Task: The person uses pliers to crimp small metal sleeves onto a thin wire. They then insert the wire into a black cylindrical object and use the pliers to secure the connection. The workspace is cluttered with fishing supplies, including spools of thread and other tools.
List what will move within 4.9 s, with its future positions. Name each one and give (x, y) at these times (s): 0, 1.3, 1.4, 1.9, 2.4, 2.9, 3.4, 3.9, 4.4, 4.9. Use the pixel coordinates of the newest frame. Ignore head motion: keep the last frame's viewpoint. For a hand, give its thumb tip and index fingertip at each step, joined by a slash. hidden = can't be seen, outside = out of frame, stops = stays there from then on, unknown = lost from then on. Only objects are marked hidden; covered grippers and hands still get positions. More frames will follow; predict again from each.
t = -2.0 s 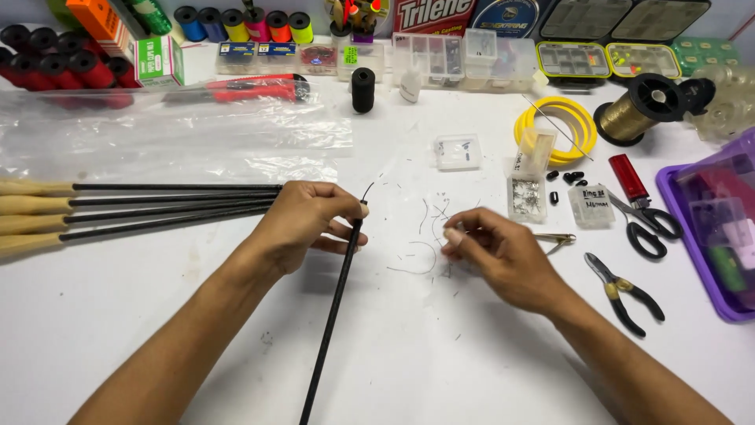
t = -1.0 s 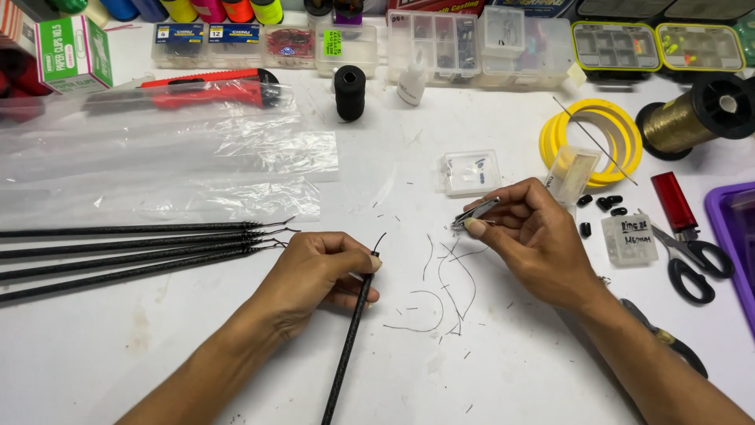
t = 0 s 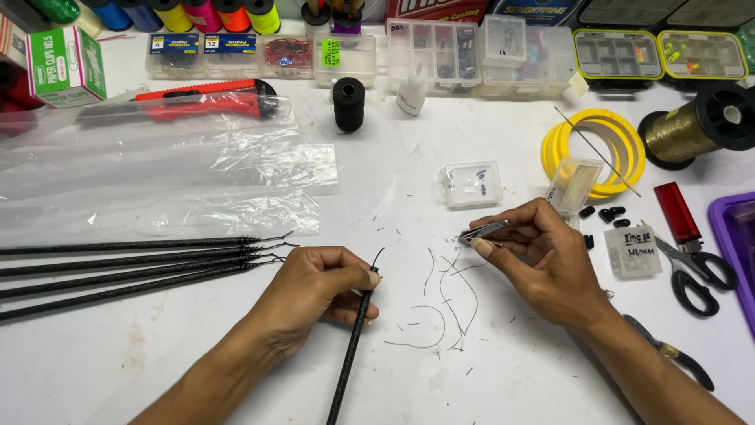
silver clipper-style crimping pliers: (484, 230) (481, 229) (483, 229) (485, 229) (515, 205) (509, 182) (507, 183) (499, 211) (487, 230) (513, 187)
right hand: (480, 249)/(496, 229) (478, 245)/(493, 223) (479, 243)/(492, 223) (482, 239)/(494, 222) (506, 219)/(535, 210) (501, 196)/(530, 190) (498, 197)/(522, 190) (493, 227)/(513, 216) (481, 246)/(499, 236) (503, 198)/(531, 193)

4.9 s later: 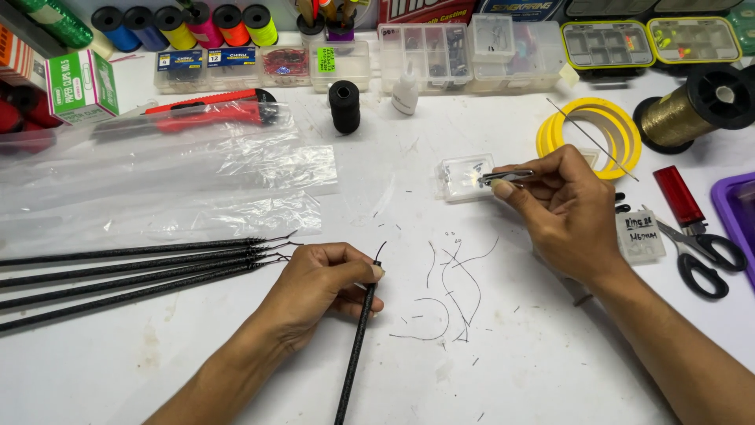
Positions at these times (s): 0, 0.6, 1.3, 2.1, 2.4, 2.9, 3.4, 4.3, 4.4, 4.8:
black rod with wire tip: (357, 344) (358, 343) (358, 345) outside outside outside outside outside stops
silver clipper-style crimping pliers: (507, 176) (500, 171) (501, 171) (605, 308) outside outside outside outside outside outside
left hand: (380, 272)/(373, 278) (381, 271)/(373, 278) (380, 271)/(374, 277) (441, 366)/(431, 374) outside outside outside outside stops
right hand: (498, 188)/(526, 181) (494, 183)/(518, 177) (494, 183)/(520, 179) (590, 335)/(657, 321) outside outside outside outside outside outside

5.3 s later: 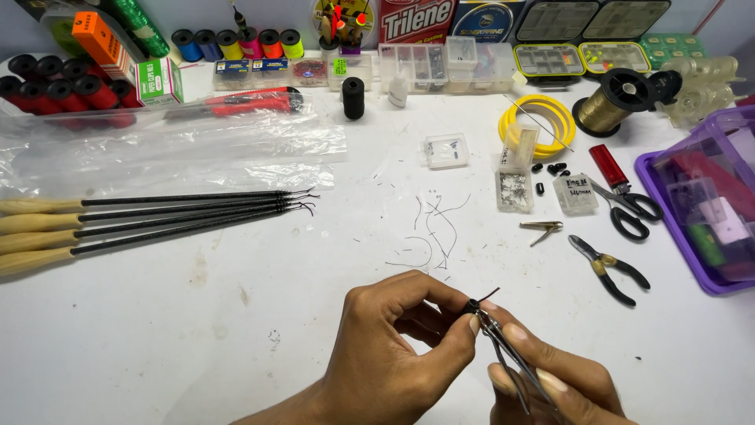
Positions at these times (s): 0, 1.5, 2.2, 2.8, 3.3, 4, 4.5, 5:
right hand: (525, 415)/(541, 375) (517, 404)/(537, 373) (536, 404)/(529, 372) (522, 405)/(545, 381) (507, 402)/(549, 376) stops

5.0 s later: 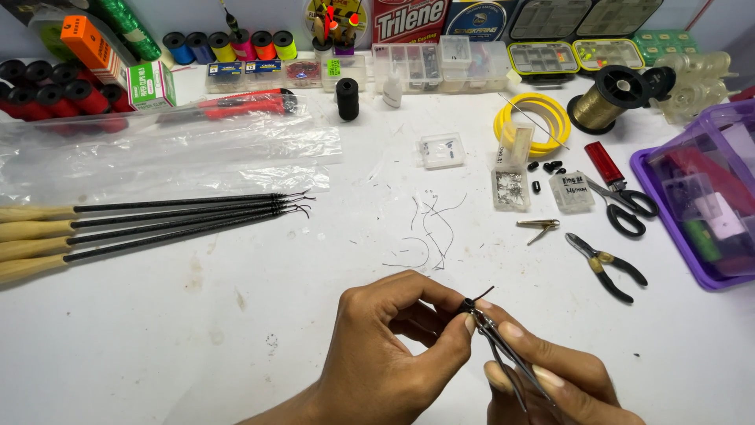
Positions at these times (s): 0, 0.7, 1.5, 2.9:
black rod with wire tip: (466, 306) (466, 305) (466, 307) (416, 359)
silver clipper-style crimping pliers: (512, 357) (512, 356) (512, 355) (461, 305)
left hand: (471, 318)/(469, 318) (471, 317)/(470, 320) (472, 318)/(470, 318) (467, 273)/(463, 278)
right hand: (508, 399)/(546, 375) (524, 410)/(550, 380) (493, 387)/(549, 375) (437, 332)/(462, 317)

